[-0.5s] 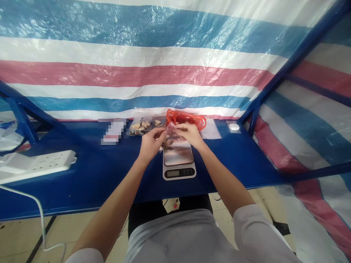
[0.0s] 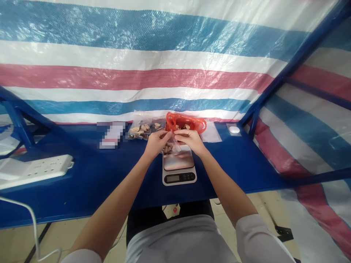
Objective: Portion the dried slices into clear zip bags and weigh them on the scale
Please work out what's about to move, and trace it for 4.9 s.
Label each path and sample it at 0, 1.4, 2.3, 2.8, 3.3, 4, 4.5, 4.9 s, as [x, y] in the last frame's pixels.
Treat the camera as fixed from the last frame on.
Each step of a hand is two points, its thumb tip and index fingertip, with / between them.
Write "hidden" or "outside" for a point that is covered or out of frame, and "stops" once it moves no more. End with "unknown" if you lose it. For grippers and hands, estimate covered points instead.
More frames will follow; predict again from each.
clear zip bag: [169, 144] [164, 145] [164, 145] [163, 146] [162, 145] stops
right hand: [174, 137]/[173, 133] [168, 139]/[166, 136] [174, 137]/[172, 139] [175, 135]/[174, 140] stops

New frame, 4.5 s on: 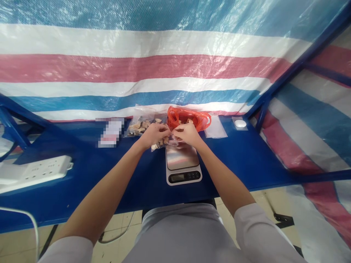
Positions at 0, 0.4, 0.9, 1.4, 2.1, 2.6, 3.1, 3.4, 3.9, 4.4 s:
clear zip bag: [165, 142] [165, 141] [164, 141] [165, 139] [164, 136] [167, 134] [173, 130] [177, 124] [177, 115] [180, 109]
left hand: [172, 134]/[169, 138] [171, 134]/[170, 138] [167, 133]/[165, 137] [169, 129]/[167, 133] [165, 132]/[163, 126] [171, 136]/[167, 124] [172, 143]/[173, 128] [171, 133]/[168, 129] [173, 115]/[163, 115] [170, 103]/[169, 104]
right hand: [174, 132]/[176, 138] [174, 132]/[176, 139] [175, 129]/[175, 136] [171, 132]/[171, 136] [175, 128]/[176, 133] [173, 127]/[173, 131] [177, 117]/[175, 120] [187, 111]/[185, 115] [194, 108]/[191, 108] [191, 104]/[187, 108]

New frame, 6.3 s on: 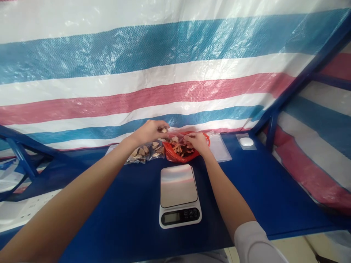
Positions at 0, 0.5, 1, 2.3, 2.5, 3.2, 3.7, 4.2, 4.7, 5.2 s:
left hand: [171, 135]/[168, 131] [170, 125]/[170, 129] [170, 137]/[167, 137] [172, 127]/[173, 130] [173, 130]/[173, 132] [171, 126]/[171, 130] [173, 128]/[173, 131] [167, 133]/[166, 136] [167, 127]/[166, 132] [170, 127]/[168, 132]

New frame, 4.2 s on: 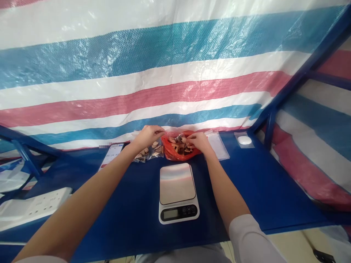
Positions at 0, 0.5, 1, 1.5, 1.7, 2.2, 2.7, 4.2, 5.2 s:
left hand: [166, 133]/[165, 136] [165, 127]/[164, 132] [168, 127]/[167, 132] [167, 125]/[166, 129] [170, 124]/[168, 128] [169, 124]/[168, 129] [168, 131]/[166, 134] [166, 126]/[165, 131] [167, 125]/[165, 130]

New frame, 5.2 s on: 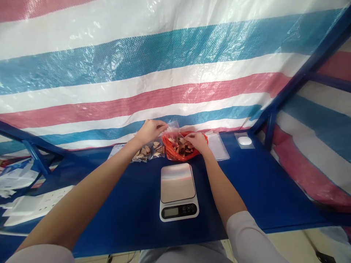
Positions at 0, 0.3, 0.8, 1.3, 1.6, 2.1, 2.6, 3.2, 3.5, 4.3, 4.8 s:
clear zip bag: [172, 131] [173, 132] [175, 132] [173, 131] [172, 132] [173, 132] [172, 133] [174, 130] [172, 131] [172, 136] [178, 153]
left hand: [168, 126]/[166, 131] [169, 126]/[167, 130] [169, 128]/[166, 130] [168, 124]/[167, 128] [165, 125]/[164, 131] [170, 126]/[169, 129] [167, 128]/[167, 131] [167, 124]/[167, 129] [165, 127]/[165, 130] [163, 133]/[162, 132] [164, 152]/[166, 151]
right hand: [185, 138]/[184, 141] [183, 138]/[183, 140] [189, 139]/[188, 140] [182, 138]/[183, 139] [185, 137]/[184, 139] [182, 139]/[182, 138] [182, 138]/[182, 137] [182, 138]/[182, 137] [182, 136]/[182, 136] [183, 135]/[185, 135] [191, 149]/[191, 146]

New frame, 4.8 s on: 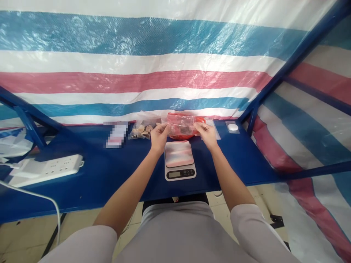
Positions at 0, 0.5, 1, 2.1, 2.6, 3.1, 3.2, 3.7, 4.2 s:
clear zip bag: [182, 127] [182, 138] [191, 139] [210, 128] stops
left hand: [171, 125]/[171, 126] [175, 138]/[173, 139] [186, 140]/[182, 140] [213, 145]/[214, 140] [211, 146]/[209, 138] [210, 146]/[207, 138] [210, 146]/[206, 138] [214, 147]/[210, 138] [183, 145]/[183, 139]
right hand: [193, 123]/[192, 124] [192, 136]/[192, 134] [202, 137]/[203, 134] [213, 119]/[211, 118] [211, 120]/[207, 116] [206, 129]/[203, 126] [207, 129]/[203, 126] [211, 128]/[207, 125] [200, 146]/[196, 142]

